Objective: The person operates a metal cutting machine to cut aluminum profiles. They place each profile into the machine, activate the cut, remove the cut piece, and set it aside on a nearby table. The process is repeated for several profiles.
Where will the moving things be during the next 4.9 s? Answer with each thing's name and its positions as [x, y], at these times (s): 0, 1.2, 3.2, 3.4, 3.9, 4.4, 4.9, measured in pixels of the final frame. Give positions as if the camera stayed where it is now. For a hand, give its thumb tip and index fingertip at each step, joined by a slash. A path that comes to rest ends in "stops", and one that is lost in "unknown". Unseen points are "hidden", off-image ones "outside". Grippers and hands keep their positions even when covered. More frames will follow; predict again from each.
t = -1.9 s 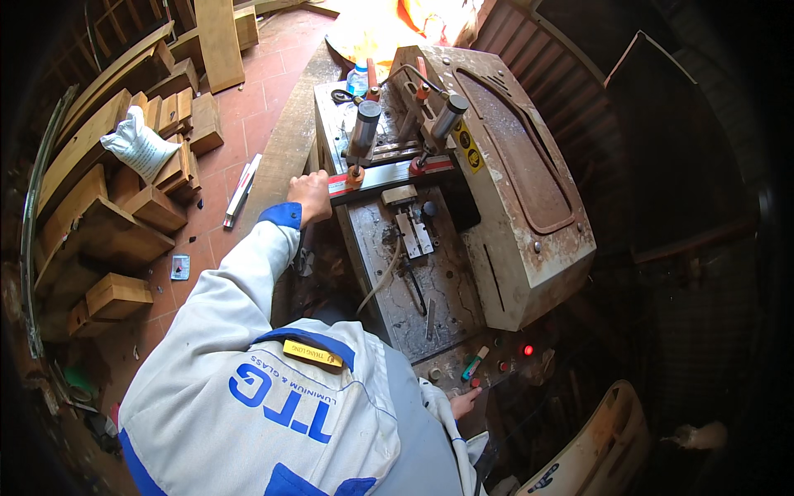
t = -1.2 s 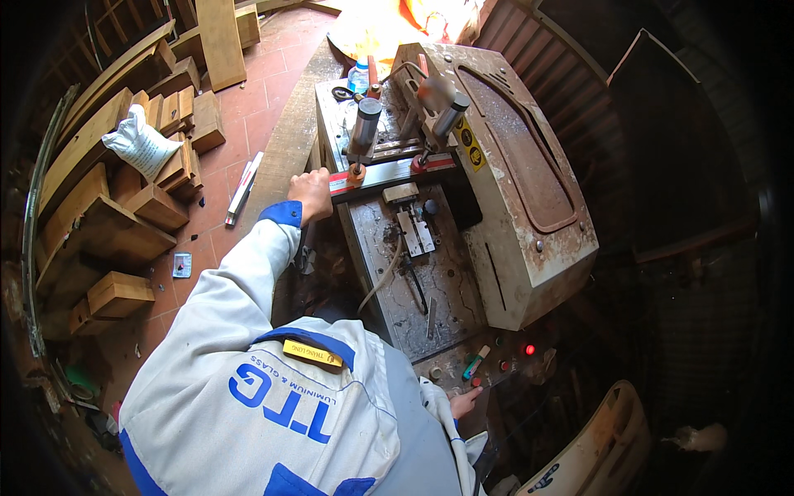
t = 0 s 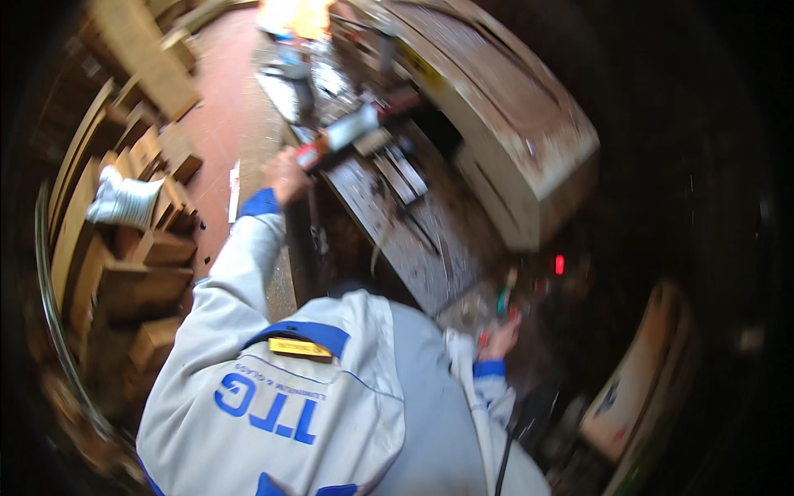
right hand: [520, 315]/[509, 311] [455, 321]/[468, 314] [463, 321]/[480, 315] stops

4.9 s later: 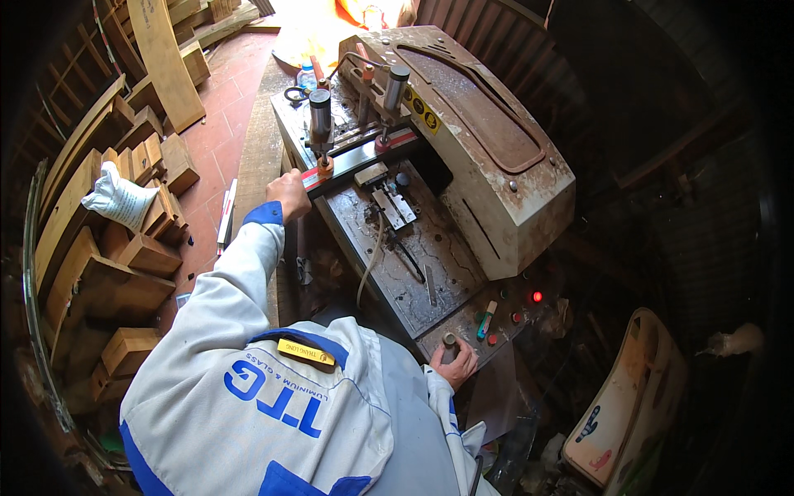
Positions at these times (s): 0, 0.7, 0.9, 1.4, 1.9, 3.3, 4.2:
aluminum profile with red and white film: [352, 160] [352, 160] [352, 160] [352, 161] [352, 160] [271, 260] [264, 257]
aluminum profile with red and white film: hidden hidden hidden hidden hidden [198, 209] [243, 218]
left hand: [299, 195]/[295, 184] [299, 196]/[295, 184] [298, 195]/[294, 184] [299, 195]/[294, 185] [298, 196]/[294, 184] [280, 303]/[258, 300] [256, 258]/[259, 268]
right hand: [443, 344]/[458, 340] [443, 345]/[458, 339] [443, 346]/[458, 339] [443, 346]/[458, 339] [443, 345]/[451, 340] [286, 245]/[283, 237] [259, 189]/[262, 160]

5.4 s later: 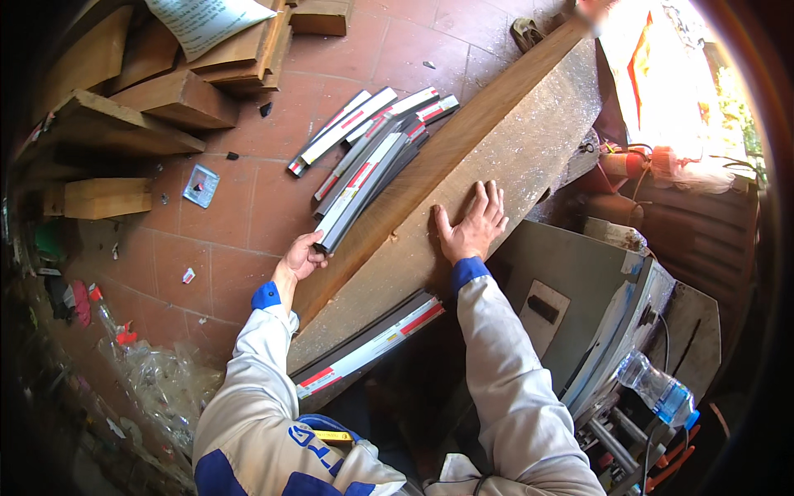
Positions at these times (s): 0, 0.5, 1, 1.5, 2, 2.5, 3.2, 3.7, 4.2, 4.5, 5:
aluminum profile with red and white film: [370, 347] [370, 347] [360, 351] [372, 375] stops
aluminum profile with red and white film: [359, 188] [312, 281] outside outside outside outside [531, 462] [566, 447] [567, 466] [566, 460] [565, 467]
left hand: [320, 227]/[330, 236] [272, 288]/[286, 292] [234, 425]/[239, 405] outside [392, 474]/[429, 461] [319, 445]/[334, 397] [438, 406]/[431, 372] [508, 414]/[496, 383] [502, 413]/[490, 387] [513, 408]/[501, 385] [495, 415]/[479, 389]
right hand: [437, 208]/[480, 182] [435, 212]/[477, 179] [343, 377]/[342, 361] outside outside [492, 478]/[480, 463] [493, 427]/[524, 405] [537, 399]/[559, 392] [530, 454]/[525, 423] [516, 447]/[544, 409] [489, 463]/[534, 424]

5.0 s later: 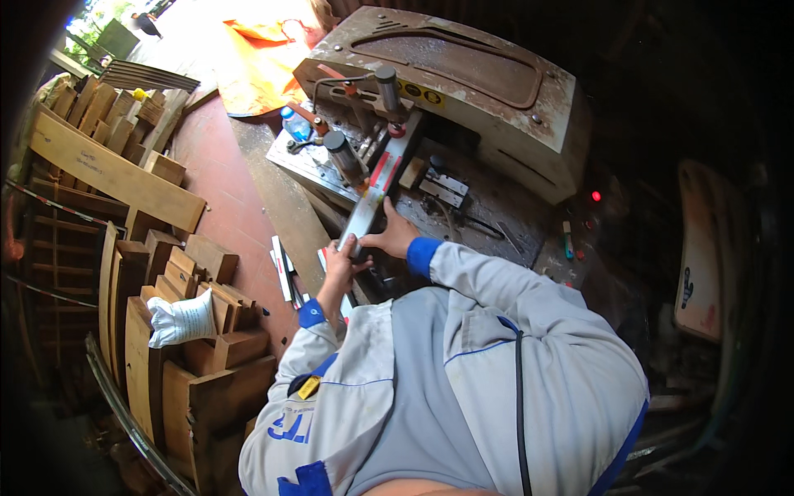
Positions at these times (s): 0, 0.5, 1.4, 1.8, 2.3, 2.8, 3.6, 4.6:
left hand: [351, 233]/[350, 239] [336, 232]/[339, 236] [340, 230]/[343, 238] [343, 229]/[344, 239] [333, 236]/[339, 246] [342, 232]/[343, 246] [339, 232]/[345, 246] [346, 230]/[345, 244]
right hand: [360, 244]/[391, 197] [354, 230]/[380, 199] [364, 232]/[387, 194] [363, 224]/[386, 196] [357, 239]/[378, 201] [363, 227]/[381, 202] [526, 276]/[535, 262] [538, 295]/[547, 279]

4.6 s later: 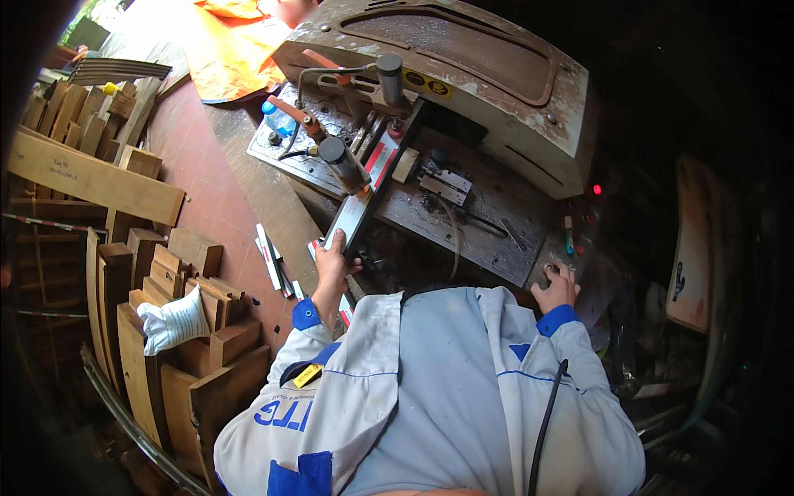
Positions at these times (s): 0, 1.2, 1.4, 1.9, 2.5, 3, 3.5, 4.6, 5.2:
aluminum profile with red and white film: [375, 170] [366, 154] [365, 161] [369, 160] stops
left hand: [339, 228]/[337, 241] [343, 219]/[326, 211] [341, 224]/[323, 216] [345, 224]/[330, 215] stops
right hand: [537, 288]/[546, 270] [548, 296]/[558, 278] [557, 278]/[575, 264] [566, 254]/[574, 261] stops

